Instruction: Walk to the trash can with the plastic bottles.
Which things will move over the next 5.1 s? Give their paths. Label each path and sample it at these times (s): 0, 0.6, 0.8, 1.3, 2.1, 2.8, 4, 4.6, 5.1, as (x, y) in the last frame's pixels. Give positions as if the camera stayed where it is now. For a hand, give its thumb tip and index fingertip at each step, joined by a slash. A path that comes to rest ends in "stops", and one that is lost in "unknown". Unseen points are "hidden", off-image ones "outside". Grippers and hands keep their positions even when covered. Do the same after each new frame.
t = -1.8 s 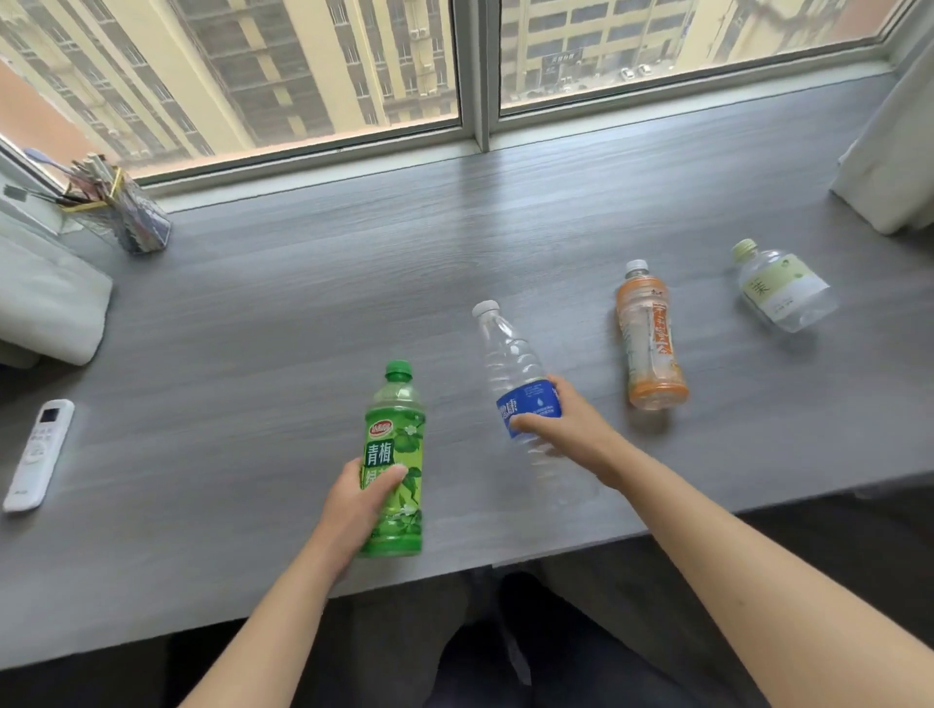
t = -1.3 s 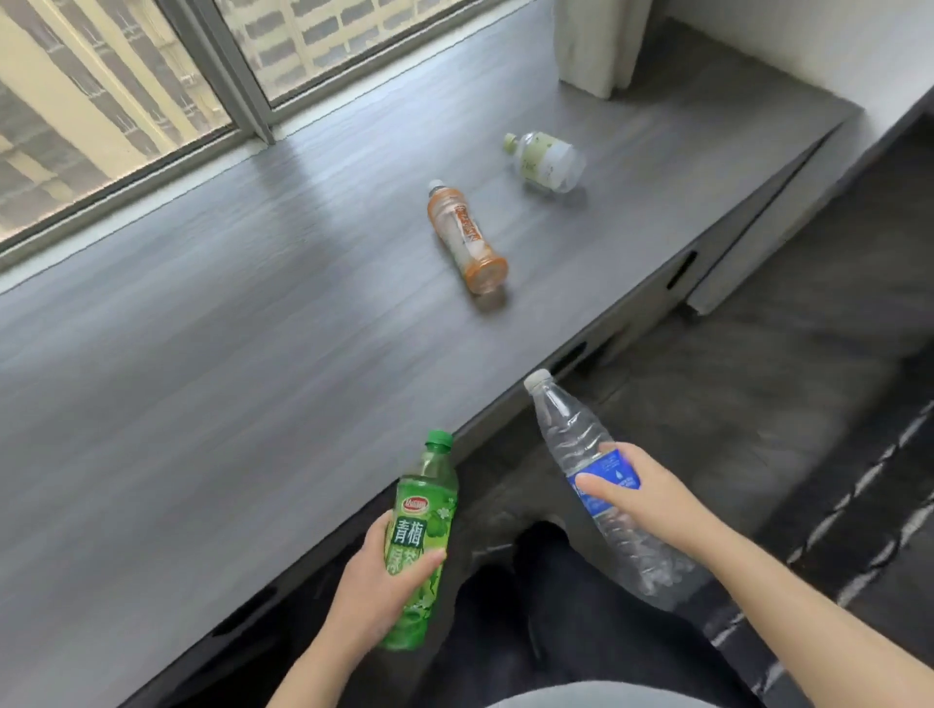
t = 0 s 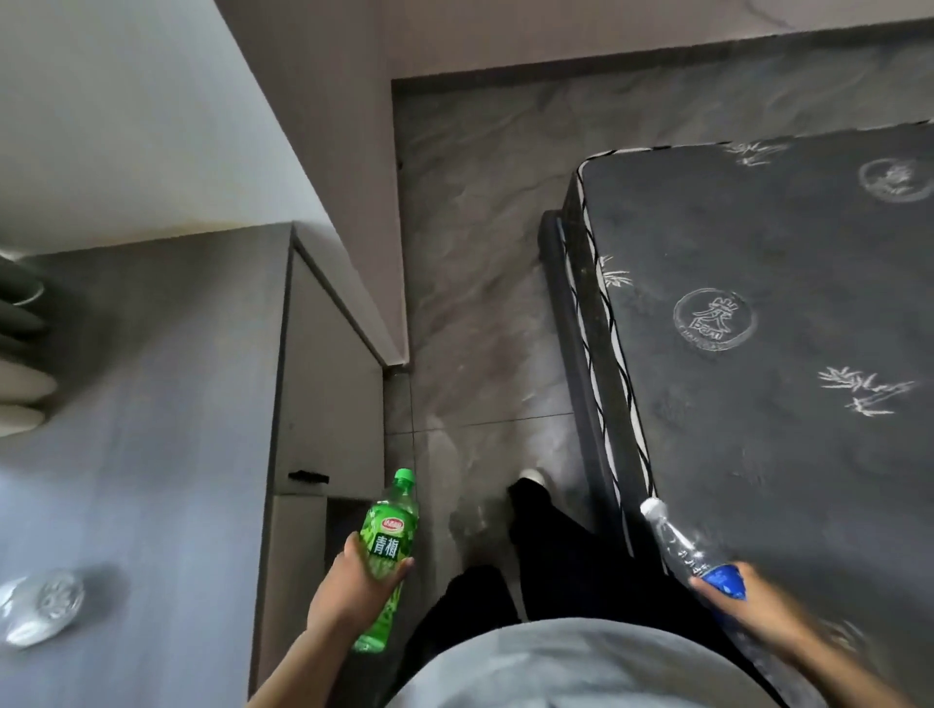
green plastic bottle: (384, 559) (386, 385) (392, 317) (424, 174) (433, 38) outside outside outside outside
clear bottle with blue label: (718, 584) (656, 323) (645, 280) (659, 196) (629, 76) outside outside outside outside
left hand: (414, 557)/(372, 547) (410, 385)/(368, 387) (415, 312)/(375, 317) (443, 168)/(411, 176) (454, 32)/(429, 48) outside outside outside outside
right hand: (688, 581)/(717, 591) (629, 315)/(645, 330) (624, 278)/(640, 286) (637, 192)/(657, 208) (613, 70)/(625, 89) outside/(672, 11) outside outside outside

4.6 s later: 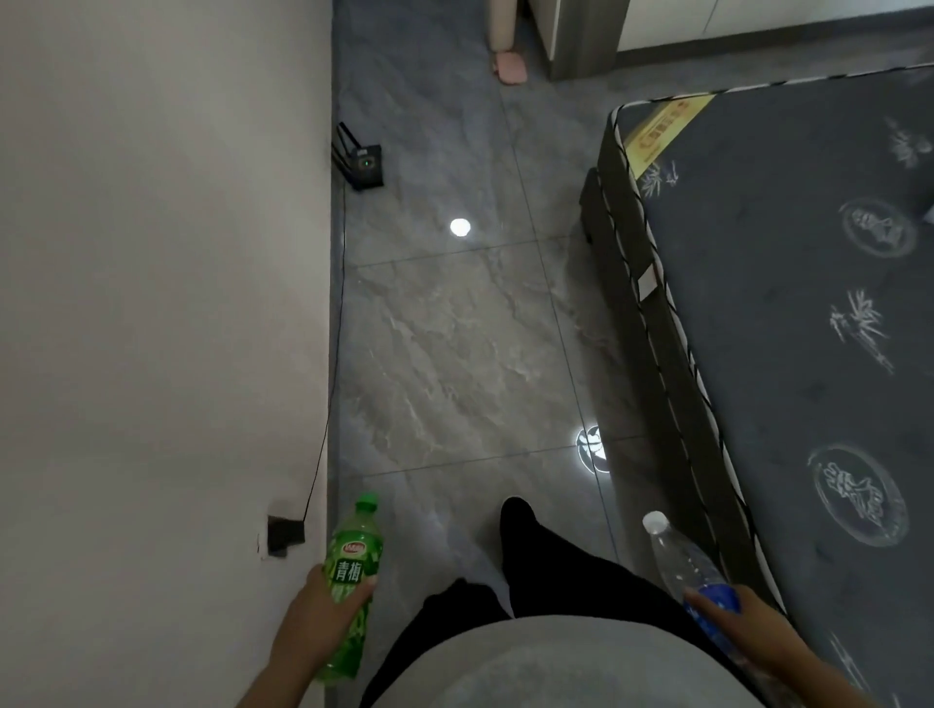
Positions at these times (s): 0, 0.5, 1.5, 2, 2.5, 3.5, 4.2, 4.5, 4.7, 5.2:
green plastic bottle: (350, 587) (351, 463) (373, 229) (376, 114) (375, 78) outside outside outside outside outside
clear bottle with blue label: (715, 609) (640, 376) (595, 131) (578, 87) outside outside outside outside outside outside
left hand: (376, 578)/(337, 574) (372, 434)/(340, 449) (399, 186)/(373, 208) (392, 63)/(374, 83) (392, 31)/(371, 52) outside outside outside outside outside
right hand: (683, 596)/(713, 610) (617, 366)/(644, 378) (576, 124)/(600, 143) (561, 87)/(580, 112) outside/(561, 16) outside outside outside outside outside

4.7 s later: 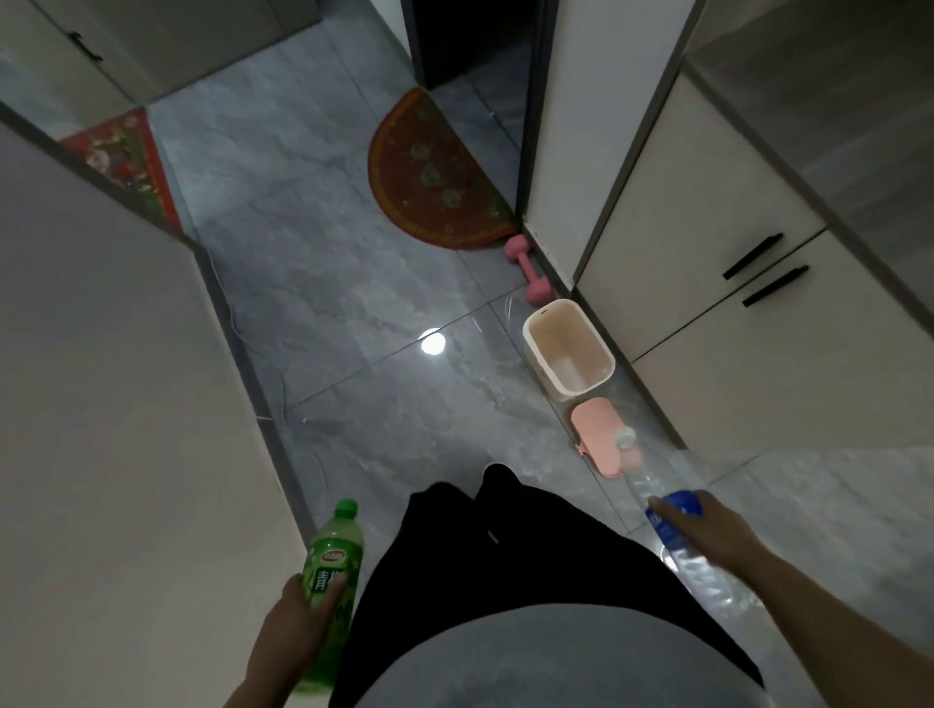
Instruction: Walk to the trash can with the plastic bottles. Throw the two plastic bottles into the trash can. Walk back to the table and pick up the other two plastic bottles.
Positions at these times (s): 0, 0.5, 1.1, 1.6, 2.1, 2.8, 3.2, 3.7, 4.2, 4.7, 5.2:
green plastic bottle: (328, 593) (303, 439) (429, 326) (517, 329) (550, 360) (561, 359) stops
clear bottle with blue label: (679, 520) (608, 521) (550, 457) (550, 395) (554, 385) (561, 373) (565, 349) (562, 353) stops
left hand: (342, 576)/(316, 589) (315, 403)/(300, 408) (454, 302)/(446, 290) (532, 313)/(537, 300) (558, 354)/(571, 348) (566, 342)/(569, 343) (543, 316)/(550, 317) (541, 324)/(545, 326) (539, 319)/(541, 324) (512, 312)/(511, 320) (489, 314)/(478, 318)
right hand: (649, 499)/(668, 514) (583, 487)/(610, 509) (543, 418)/(568, 442) (555, 355)/(572, 383) (558, 363)/(572, 376) (559, 351)/(576, 356) (561, 342)/(582, 334) (553, 353)/(579, 346) (570, 369)/(572, 371) (566, 420)/(560, 417) (454, 505)/(448, 491)

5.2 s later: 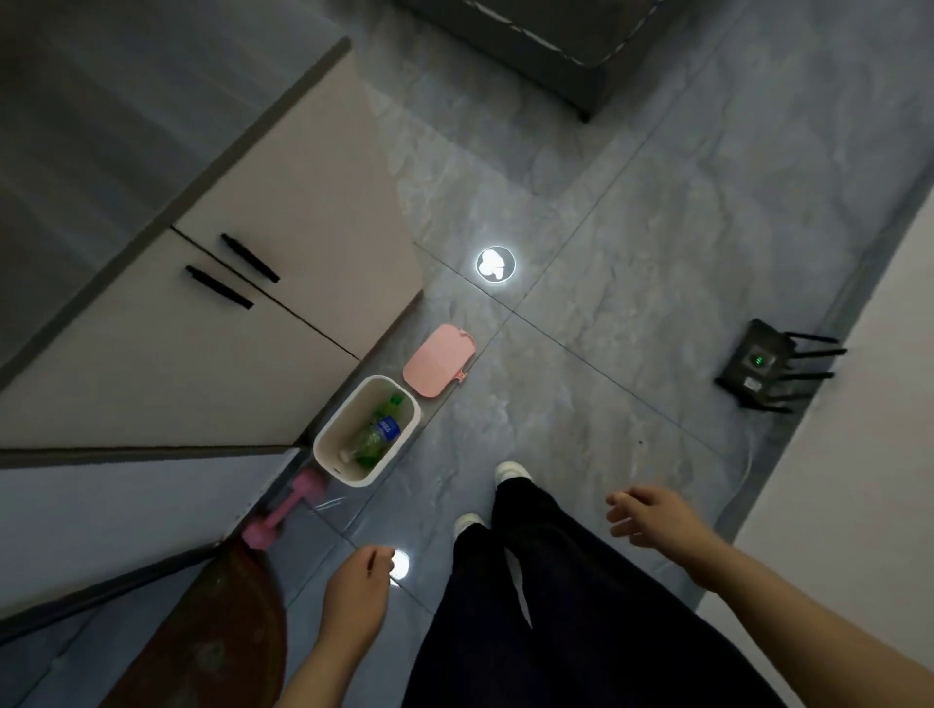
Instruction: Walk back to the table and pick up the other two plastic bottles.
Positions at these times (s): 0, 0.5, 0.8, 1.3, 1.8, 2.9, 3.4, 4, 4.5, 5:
left hand: (384, 557)/(397, 571) (502, 467)/(515, 488) (535, 380)/(542, 398) (646, 188)/(659, 195) (736, 84)/(749, 89) outside outside outside outside outside
right hand: (619, 497)/(606, 509) (813, 488)/(797, 496) (877, 407)/(844, 414) outside outside outside outside outside outside outside

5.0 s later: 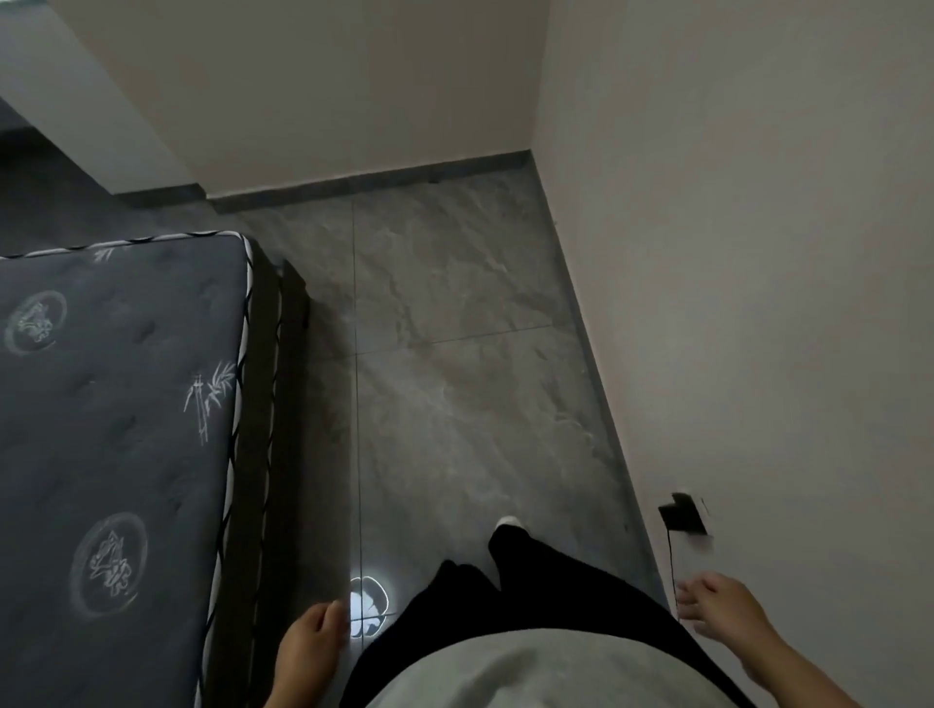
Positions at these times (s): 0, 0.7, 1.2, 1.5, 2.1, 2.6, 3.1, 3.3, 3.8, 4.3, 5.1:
left hand: (343, 605)/(353, 624) (325, 371)/(335, 387) (346, 263)/(355, 271) (333, 241)/(344, 248) (301, 137)/(312, 144) (298, 137)/(310, 144) (219, 109)/(231, 105) (204, 109)/(215, 109) (171, 130)/(175, 118) (47, 133)/(55, 123) outside
right hand: (690, 587)/(675, 602) (602, 370)/(603, 388) (579, 207)/(573, 219) (532, 154)/(528, 164) (484, 91)/(488, 105) (389, 18)/(396, 32) (344, 19)/(351, 26) (303, 13)/(308, 14) (196, 22)/(203, 30) (149, 30)/(157, 38) (32, 56)/(27, 51)

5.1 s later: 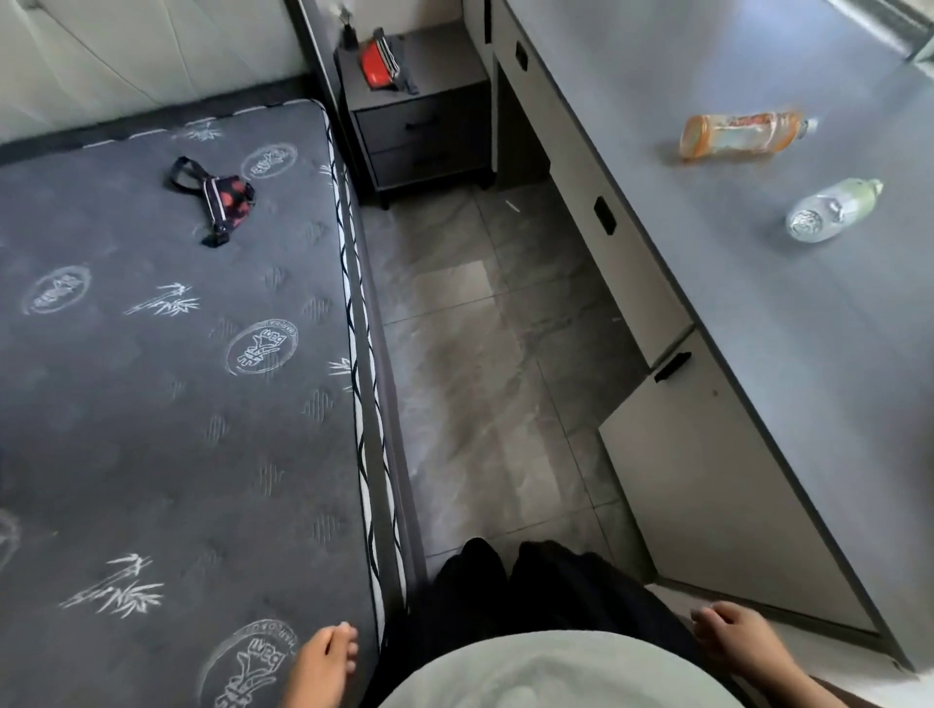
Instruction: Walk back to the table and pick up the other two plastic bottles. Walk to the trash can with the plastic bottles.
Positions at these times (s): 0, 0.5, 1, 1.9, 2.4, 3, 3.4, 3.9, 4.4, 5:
bottle with orange label: (746, 134) (746, 134) (746, 134) (746, 134) (748, 132) (732, 158) (714, 153) (705, 153) (670, 182) (575, 246)
small bottle with pale green label: (832, 210) (832, 210) (832, 210) (832, 210) (832, 210) (832, 210) (836, 206) (812, 215) (746, 209) (458, 372)
left hand: (344, 627)/(360, 641) (364, 433)/(374, 443) (380, 331)/(390, 339) (527, 172)/(534, 176) (734, 107)/(729, 106) (745, 146)/(747, 118) (736, 140)/(735, 114) (728, 138)/(728, 120) (687, 165)/(716, 154) (566, 237)/(617, 237)
right hand: (699, 621)/(698, 645) (660, 469)/(653, 478) (637, 366)/(626, 372) (678, 258)/(670, 244) (779, 152)/(774, 138) (832, 159)/(841, 169) (811, 191)/(878, 224) (803, 189)/(840, 237) (771, 179)/(763, 234) (485, 347)/(474, 405)

